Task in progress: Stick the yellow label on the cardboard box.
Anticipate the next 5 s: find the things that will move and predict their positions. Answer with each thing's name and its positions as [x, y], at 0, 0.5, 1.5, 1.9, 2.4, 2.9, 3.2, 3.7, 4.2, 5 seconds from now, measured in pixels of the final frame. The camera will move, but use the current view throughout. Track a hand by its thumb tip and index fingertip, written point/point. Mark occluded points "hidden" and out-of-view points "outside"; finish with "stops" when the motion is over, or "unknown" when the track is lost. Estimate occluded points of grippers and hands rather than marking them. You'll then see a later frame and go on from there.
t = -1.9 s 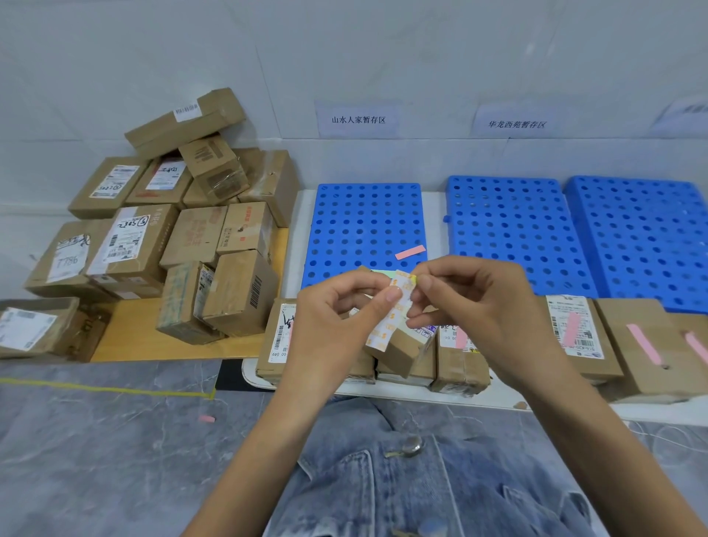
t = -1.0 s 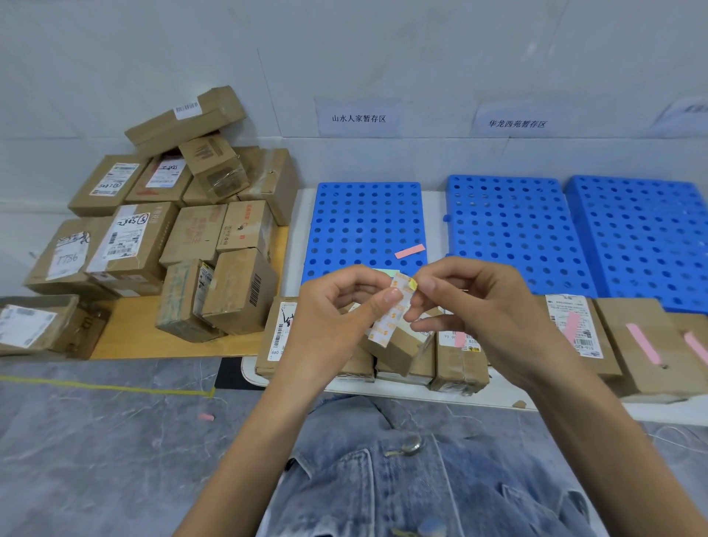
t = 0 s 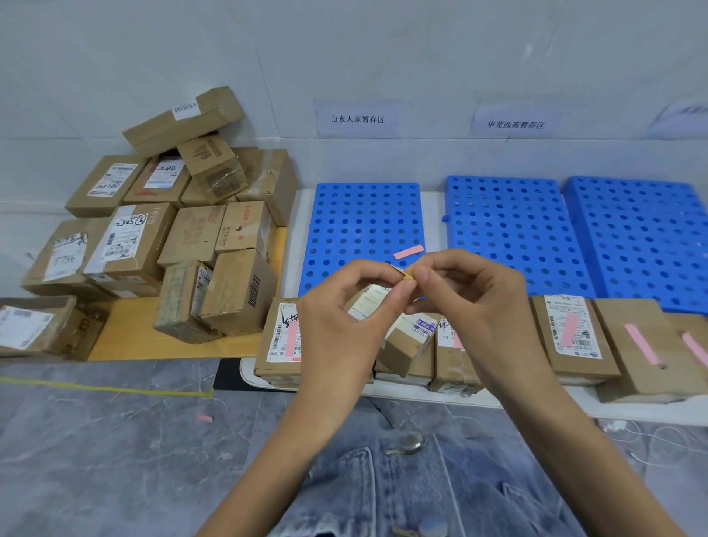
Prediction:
small cardboard box with purple-marked tape: [398, 332] [398, 332] [398, 332] [398, 332] [398, 332] [398, 332] [398, 332] [398, 332] [366, 309] [223, 195]
pad of yellow sticky labels: [402, 273] [398, 278] [401, 288] [400, 292] [397, 288] [383, 284] [307, 293] [315, 329] stops
yellow label strip: hidden hidden hidden hidden hidden [402, 274] [436, 260] [381, 306] [385, 302] [288, 208]
left hand: [413, 282]/[407, 282] [395, 286]/[401, 284] [399, 296]/[403, 297] [395, 299]/[400, 302] [393, 297]/[388, 300] [368, 292]/[366, 298] [290, 306]/[290, 309] [297, 331]/[288, 335] [385, 311]/[329, 281] [259, 209]/[243, 192]
right hand: [415, 272]/[408, 276] [405, 287]/[401, 281] [403, 288]/[402, 289] [403, 295]/[405, 295] [404, 280]/[405, 290] [401, 269]/[402, 272] [448, 247]/[446, 251] [375, 321]/[383, 313] [389, 306]/[385, 281] [305, 213]/[295, 180]

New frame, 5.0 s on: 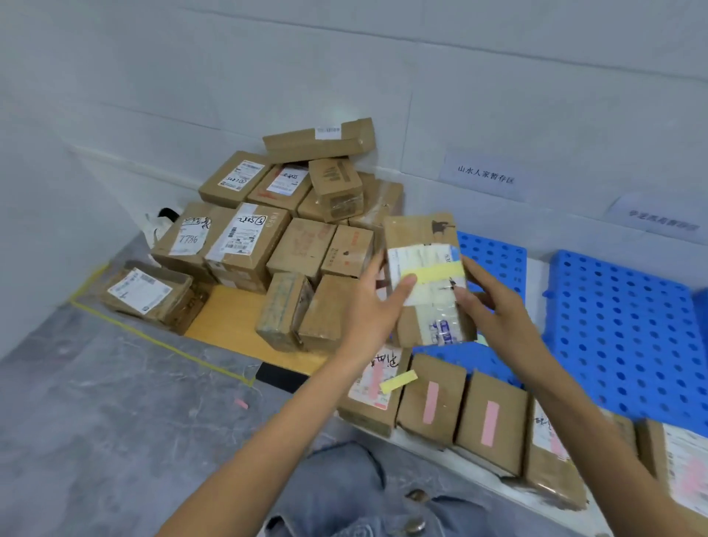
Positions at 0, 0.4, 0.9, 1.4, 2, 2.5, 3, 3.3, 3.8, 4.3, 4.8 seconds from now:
small cardboard box with purple-marked tape: [427, 279] [188, 276] [225, 299] [237, 309] stops
worn patterned cardboard box: [149, 296] [149, 296] [149, 296] [145, 295] [176, 182] [464, 355] [459, 395] [481, 413] stops
pad of yellow sticky labels: [398, 381] [398, 381] [398, 381] [398, 381] [398, 381] [403, 376] [388, 353] [484, 372] [522, 385] [531, 393] [530, 394]
yellow label strip: [433, 271] [221, 278] [240, 299] stops
left hand: [417, 273]/[396, 246] [192, 270]/[196, 256] [216, 299]/[222, 284] [136, 294]/[112, 292] [144, 187]/[118, 163] [402, 362]/[403, 348] [389, 365]/[389, 362] [489, 387]/[485, 366] [523, 402]/[532, 400] [539, 404]/[548, 411] [555, 415]/[576, 426]
right hand: [459, 288]/[455, 252] [219, 290]/[217, 262] [235, 302]/[237, 282] [155, 276]/[159, 266] [204, 186]/[209, 173] [499, 366]/[495, 350] [505, 397]/[515, 375] [497, 381]/[492, 360] [548, 401]/[534, 387] [575, 403]/[579, 385] [574, 414]/[565, 416]

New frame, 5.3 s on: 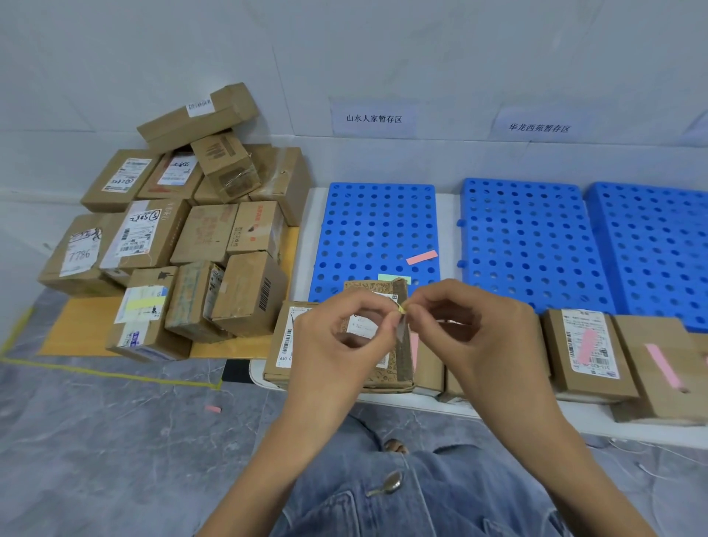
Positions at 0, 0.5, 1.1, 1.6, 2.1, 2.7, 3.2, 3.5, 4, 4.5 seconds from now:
worn patterned cardboard box: [378, 341] [378, 341] [378, 341] [378, 341] [378, 341] [378, 341] [378, 341] [378, 341] [366, 332] [189, 210]
pad of yellow sticky labels: [402, 308] [397, 305] [390, 299] [388, 301] [379, 292] [350, 303] [293, 339] stops
yellow label strip: hidden hidden hidden hidden hidden [396, 278] [375, 339] [376, 339] [372, 334] [217, 227]
left hand: [398, 316]/[405, 321] [395, 316]/[404, 318] [389, 312]/[394, 314] [383, 309]/[387, 313] [372, 307]/[371, 312] [326, 320]/[323, 325] [303, 367]/[307, 374] [333, 327]/[326, 317] [348, 329]/[355, 317] [194, 223]/[177, 185]
right hand: [405, 315]/[402, 315] [401, 313]/[398, 306] [387, 313]/[394, 307] [389, 304]/[381, 299] [373, 300]/[383, 289] [419, 266]/[417, 272] [372, 363]/[381, 363] [373, 347]/[369, 336] [369, 332]/[396, 289] [216, 230]/[213, 175]

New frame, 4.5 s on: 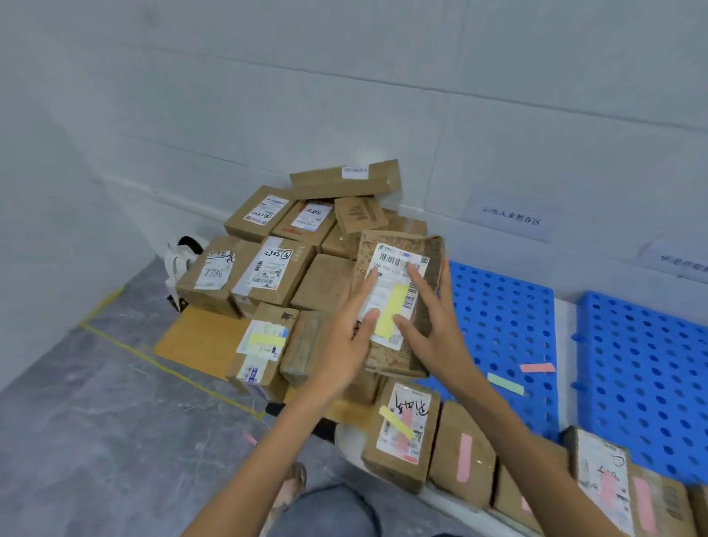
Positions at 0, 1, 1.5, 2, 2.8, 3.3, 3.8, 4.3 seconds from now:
worn patterned cardboard box: [395, 301] [192, 334] [200, 339] stops
cardboard box marked 7786: [215, 272] [215, 272] [213, 261] [228, 268] [230, 197] [464, 387] [478, 435] [520, 469]
pad of yellow sticky labels: [396, 422] [396, 422] [396, 422] [396, 422] [396, 422] [409, 415] [425, 407] [443, 397]
yellow label strip: [392, 310] [196, 343] stops
left hand: [380, 306]/[373, 266] [184, 338]/[190, 323] [166, 267]/[172, 264] [190, 264]/[197, 268] [205, 207]/[193, 181] [435, 396]/[427, 353] [387, 440]/[396, 429] [439, 399]/[437, 391]
right hand: [393, 315]/[407, 264] [211, 340]/[212, 316] [202, 277]/[203, 264] [213, 273]/[229, 260] [247, 202]/[252, 177] [493, 402]/[497, 372] [502, 457]/[504, 428] [522, 423]/[522, 408]

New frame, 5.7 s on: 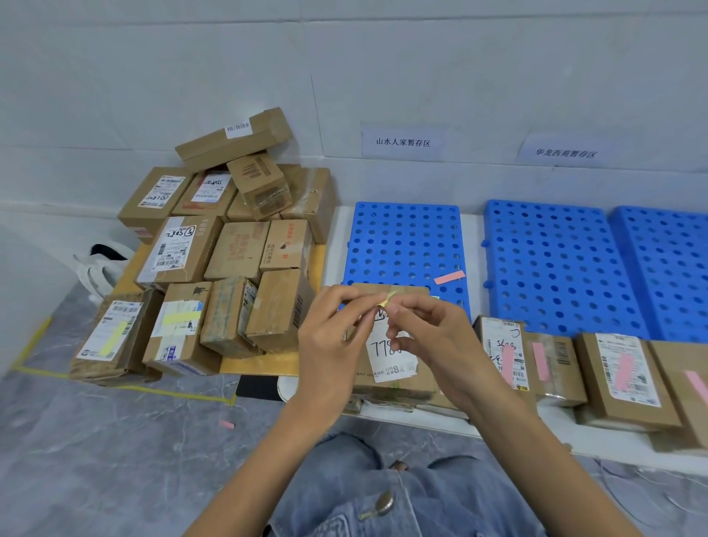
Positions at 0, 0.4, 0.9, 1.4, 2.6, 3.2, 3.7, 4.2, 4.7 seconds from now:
pad of yellow sticky labels: [386, 300] [413, 276] [413, 267] [407, 272] [399, 282] [374, 297] [382, 292] [451, 315] [452, 356]
yellow label strip: hidden hidden hidden hidden hidden hidden hidden [360, 293] [381, 303]
left hand: [370, 304]/[378, 288] [391, 299]/[402, 295] [388, 305]/[393, 301] [382, 311]/[393, 305] [389, 316]/[391, 306] [388, 317]/[395, 316] [382, 317]/[385, 322] [341, 300]/[341, 301] [362, 311]/[366, 310]
right hand: [384, 307]/[378, 312] [397, 302]/[399, 309] [392, 302]/[394, 308] [389, 311]/[393, 308] [400, 301]/[406, 300] [386, 321]/[384, 308] [404, 314]/[403, 316] [468, 324]/[467, 328] [461, 343]/[458, 345]

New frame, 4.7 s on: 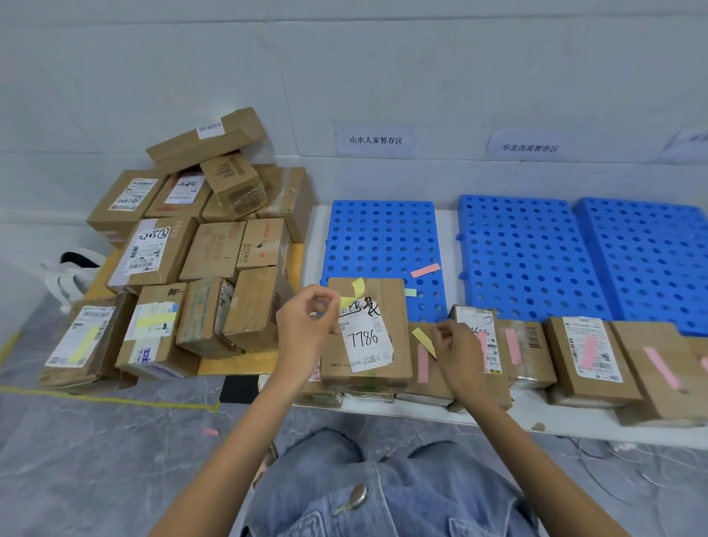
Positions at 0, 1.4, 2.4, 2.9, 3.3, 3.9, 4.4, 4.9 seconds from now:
cardboard box marked 7786: [366, 334] [365, 328] [45, 236] [94, 267] stops
cardboard box marked 2805 with white tape: [153, 252] [153, 252] [153, 252] [153, 252] [151, 251] [98, 174] [321, 284] [342, 318]
pad of yellow sticky labels: [425, 341] hidden hidden hidden hidden [209, 261] [336, 305] [418, 333]
yellow label strip: [353, 292] [364, 331] [43, 235] [86, 264] stops
left hand: [335, 301]/[339, 299] [350, 331]/[335, 301] outside/[9, 214] [60, 266]/[64, 256] [119, 256]/[126, 235] [63, 174]/[60, 152] [305, 295]/[300, 265] [313, 298]/[311, 278]
right hand: [435, 330]/[432, 332] [385, 305]/[407, 284] [73, 240]/[71, 210] [85, 253]/[93, 238] [160, 251]/[166, 236] [122, 180]/[118, 148] [337, 288]/[338, 260] [419, 344]/[431, 334]

